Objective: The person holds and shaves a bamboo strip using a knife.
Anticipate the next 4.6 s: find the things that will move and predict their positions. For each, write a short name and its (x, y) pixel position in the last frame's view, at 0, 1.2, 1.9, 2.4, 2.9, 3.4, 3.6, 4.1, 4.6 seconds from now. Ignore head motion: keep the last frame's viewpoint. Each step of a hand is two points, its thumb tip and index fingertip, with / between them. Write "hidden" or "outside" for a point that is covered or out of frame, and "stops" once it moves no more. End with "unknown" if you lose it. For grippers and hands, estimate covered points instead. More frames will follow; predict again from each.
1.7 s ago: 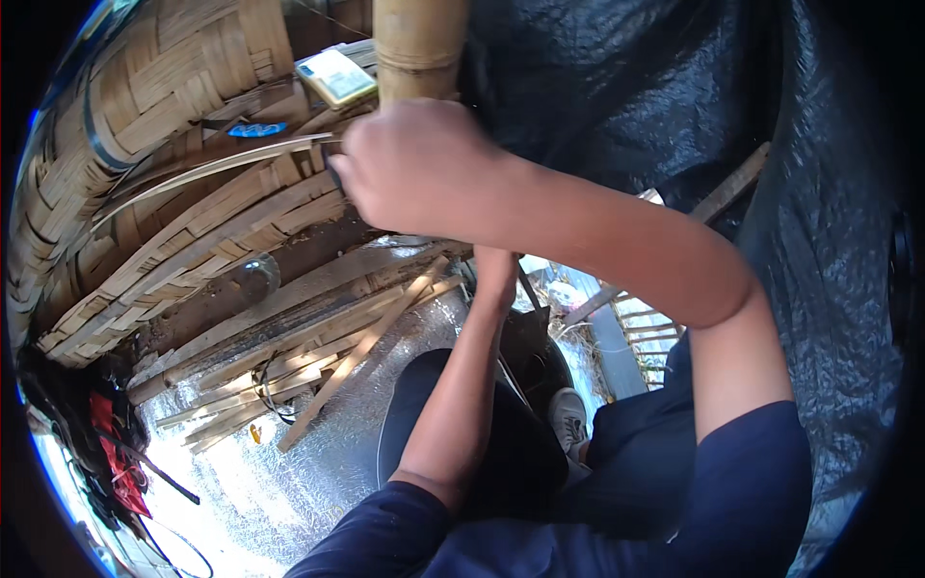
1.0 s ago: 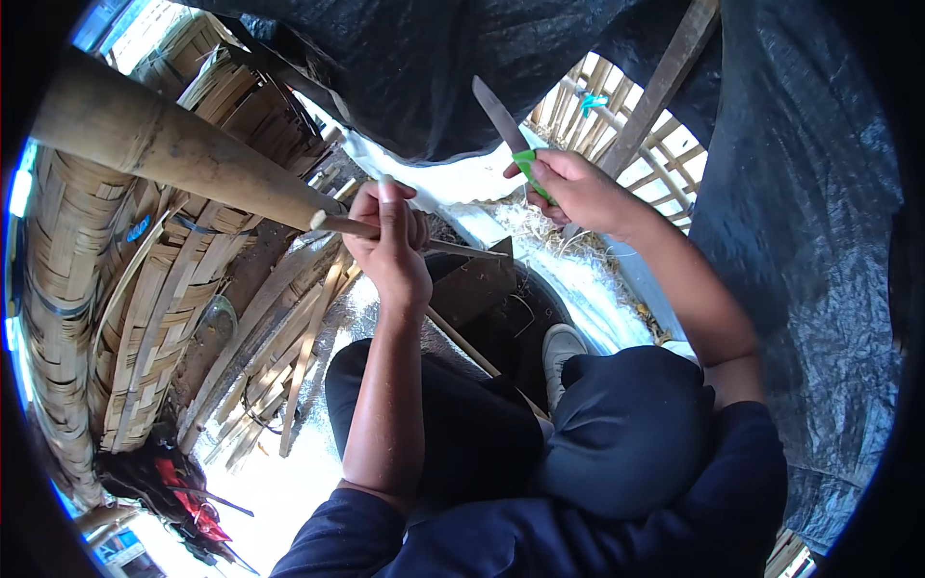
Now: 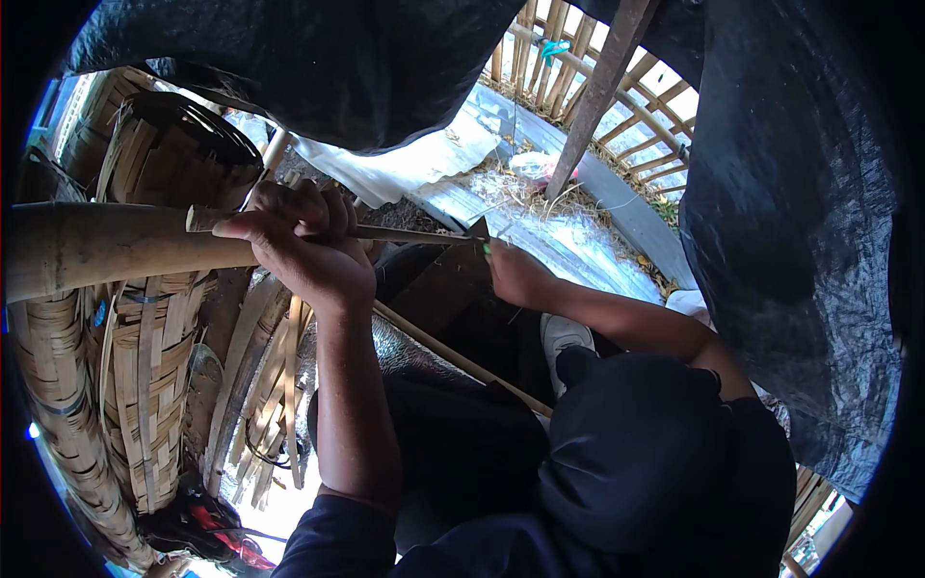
bamboo strip: (364, 233) (377, 229) (378, 228) (394, 232) (365, 230) (351, 227) (341, 231) (328, 240) (331, 238)
green-handled knife: (484, 246) (430, 229) (496, 252) (487, 239) (478, 242) (498, 245) (488, 239) (507, 266) (511, 237)
left hand: (215, 236)/(299, 217) (231, 221)/(320, 223) (228, 226)/(313, 217) (241, 228)/(328, 223) (216, 227)/(298, 221) (206, 222)/(273, 207) (196, 233)/(257, 220) (174, 244)/(231, 229) (188, 249)/(248, 241)
right hand: (491, 257)/(493, 254) (453, 248)/(466, 246) (507, 265)/(502, 250) (498, 255)/(500, 250) (483, 254)/(489, 249) (501, 253)/(505, 251) (494, 252)/(497, 251) (509, 272)/(515, 270) (520, 252)/(525, 248)

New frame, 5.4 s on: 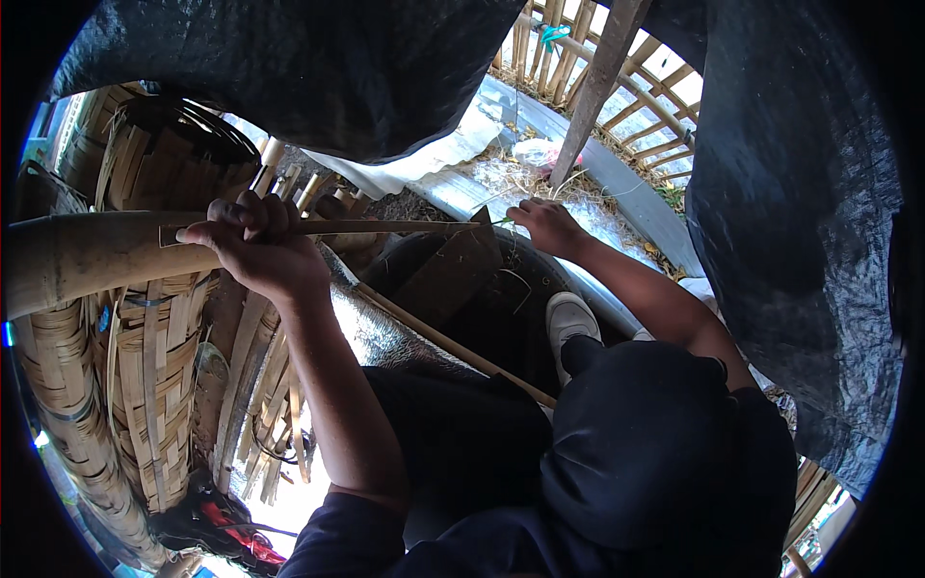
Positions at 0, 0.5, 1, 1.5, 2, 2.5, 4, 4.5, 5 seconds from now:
bamboo strip: (324, 227) (325, 227) (323, 228) (302, 238) (361, 221) (362, 220) hidden (362, 220) (365, 223)
green-handled knife: (507, 220) (499, 221) (498, 222) (501, 225) (470, 300) (476, 303) (473, 308) (531, 292) (568, 186)
left hand: (183, 238)/(240, 225) (179, 238)/(243, 229) (167, 247)/(233, 235) (139, 285)/(184, 276) (177, 267)/(210, 254) (183, 255)/(217, 246) unknown
right hand: (531, 223)/(513, 215) (518, 222)/(506, 218) (521, 223)/(510, 220) (522, 226)/(514, 224) (491, 305)/(492, 300) (494, 308)/(490, 298) (493, 318)/(489, 309) (550, 291)/(552, 285) (581, 198)/(587, 197)

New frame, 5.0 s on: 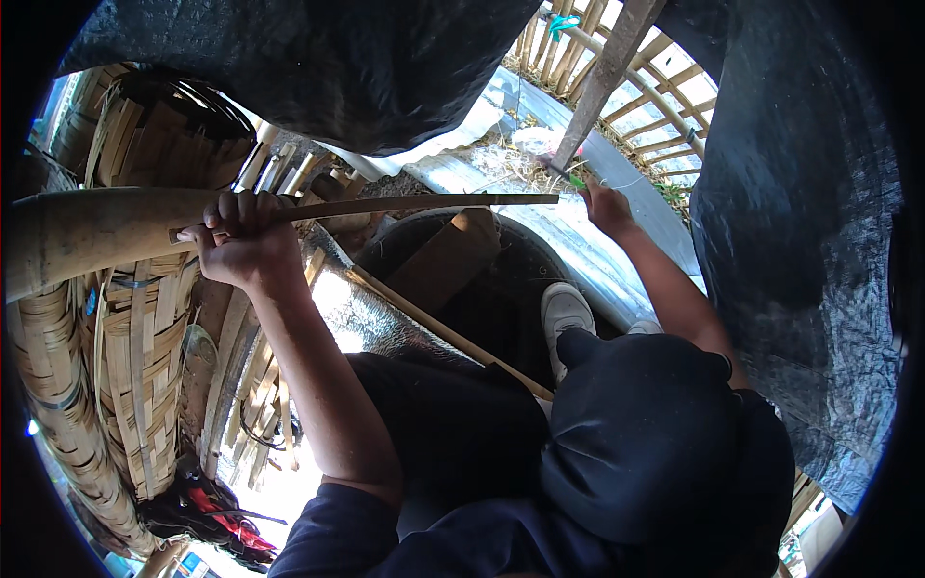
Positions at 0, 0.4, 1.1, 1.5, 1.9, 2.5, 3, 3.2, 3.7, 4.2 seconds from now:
bamboo strip: (366, 205) (367, 204) (371, 204) (373, 204) (371, 205) (371, 206) (372, 207) (373, 207) (379, 206) (345, 213)
green-handled knife: (571, 178) (544, 242) (525, 274) (555, 229) (556, 236) (557, 186) (545, 216) (555, 175) (546, 173) (519, 91)
right hand: (583, 190)/(590, 190) (565, 250)/(566, 247) (545, 275)/(551, 269) (564, 231)/(573, 231) (572, 238)/(577, 235) (573, 191)/(581, 192) (553, 215)/(561, 214) (571, 185)/(581, 189) (554, 178)/(563, 175) (537, 93)/(546, 89)

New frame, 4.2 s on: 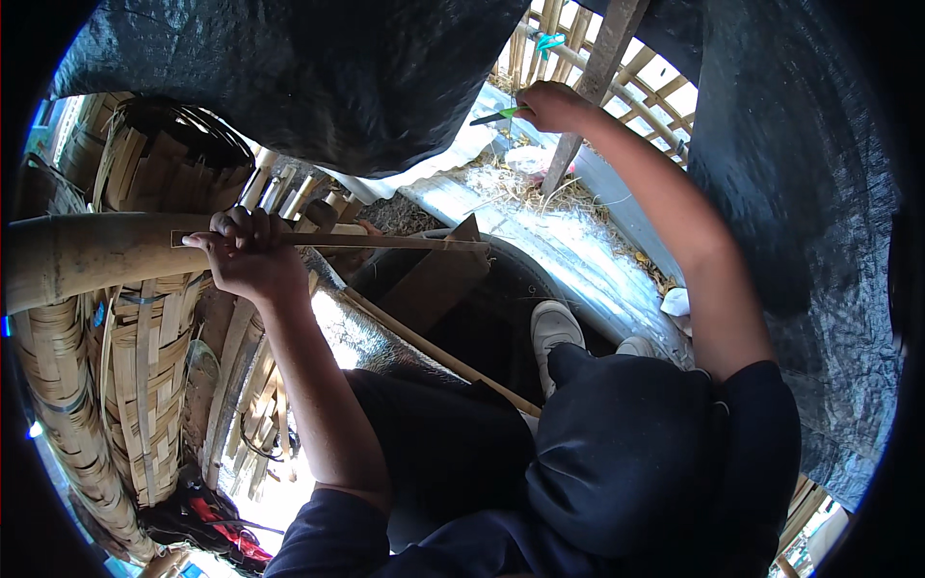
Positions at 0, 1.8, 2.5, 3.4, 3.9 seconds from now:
bamboo strip: (332, 240) (362, 239) (374, 240) (366, 232) (379, 228)
green-handled knife: (503, 114) (420, 227) (418, 222) (450, 232) (487, 241)
left hand: (188, 234)/(230, 234) (208, 244)/(288, 241) (228, 243)/(311, 237) (214, 228)/(293, 233) (222, 228)/(301, 233)
right hand: (520, 115)/(529, 110) (446, 251)/(456, 246) (442, 243)/(452, 242) (454, 250)/(458, 243) (487, 248)/(490, 244)

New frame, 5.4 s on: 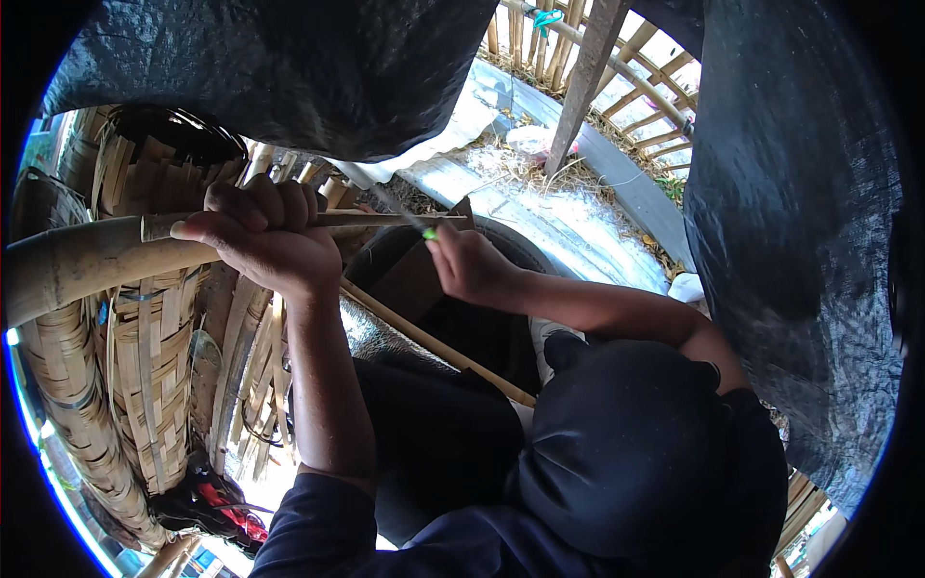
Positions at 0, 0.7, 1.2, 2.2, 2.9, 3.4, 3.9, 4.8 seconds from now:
bamboo strip: (330, 220) (329, 216) (341, 215) (320, 268) (331, 319) (314, 300) (299, 314) (291, 309)
green-handled knife: (413, 221) (403, 213) (442, 214) (460, 212) (341, 28) (314, 229) (367, 232) (460, 240)
left hand: (173, 236)/(251, 227) (178, 229)/(253, 227) (191, 225)/(271, 223) (220, 256)/(290, 239) (246, 333)/(296, 303) (222, 327)/(261, 299) (204, 333)/(260, 307) (175, 322)/(240, 303)
right hand: (434, 252)/(440, 243) (431, 235)/(438, 230) (447, 230)/(455, 228) (477, 230)/(477, 220) (387, 55)/(412, 56) (341, 263)/(361, 241) (382, 253)/(391, 246) (460, 254)/(466, 247)

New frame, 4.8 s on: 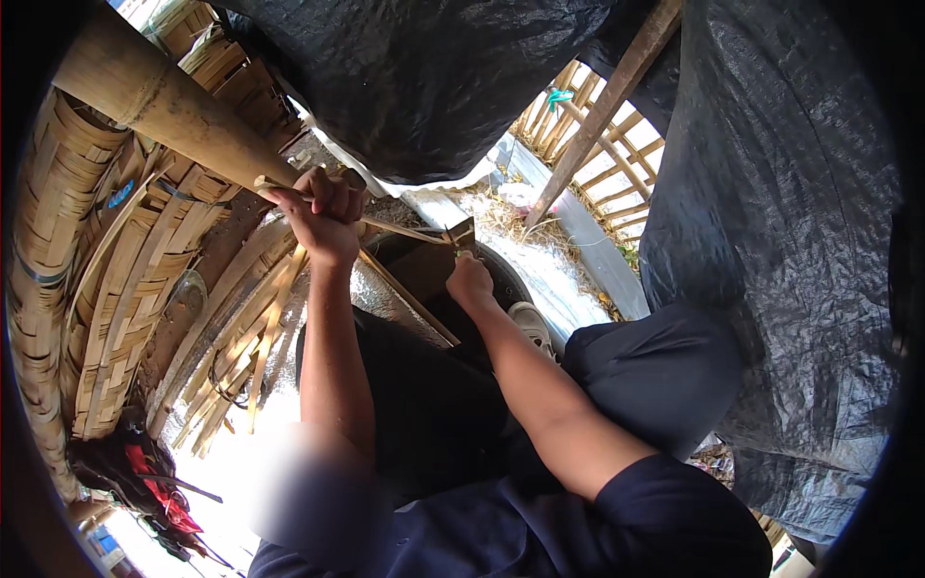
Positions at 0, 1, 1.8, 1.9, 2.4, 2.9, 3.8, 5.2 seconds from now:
bamboo strip: (370, 221) (365, 223) (340, 218) (339, 213) (333, 219) (331, 219) (338, 220) (340, 220)
green-handled knife: (457, 250) (476, 270) (449, 251) (427, 243) (374, 231) (367, 228) (368, 229) (411, 238)
left hand: (260, 193)/(316, 209) (267, 186)/(322, 205) (230, 197)/(285, 202) (229, 194)/(285, 198) (219, 204)/(273, 207) (221, 198)/(273, 205) stops
right hand: (455, 261)/(460, 258) (474, 280)/(481, 280) (441, 262)/(445, 259) (419, 257)/(424, 255) (381, 243)/(387, 239) (379, 252)/(383, 245) (377, 245)/(382, 243) (406, 245)/(412, 247)

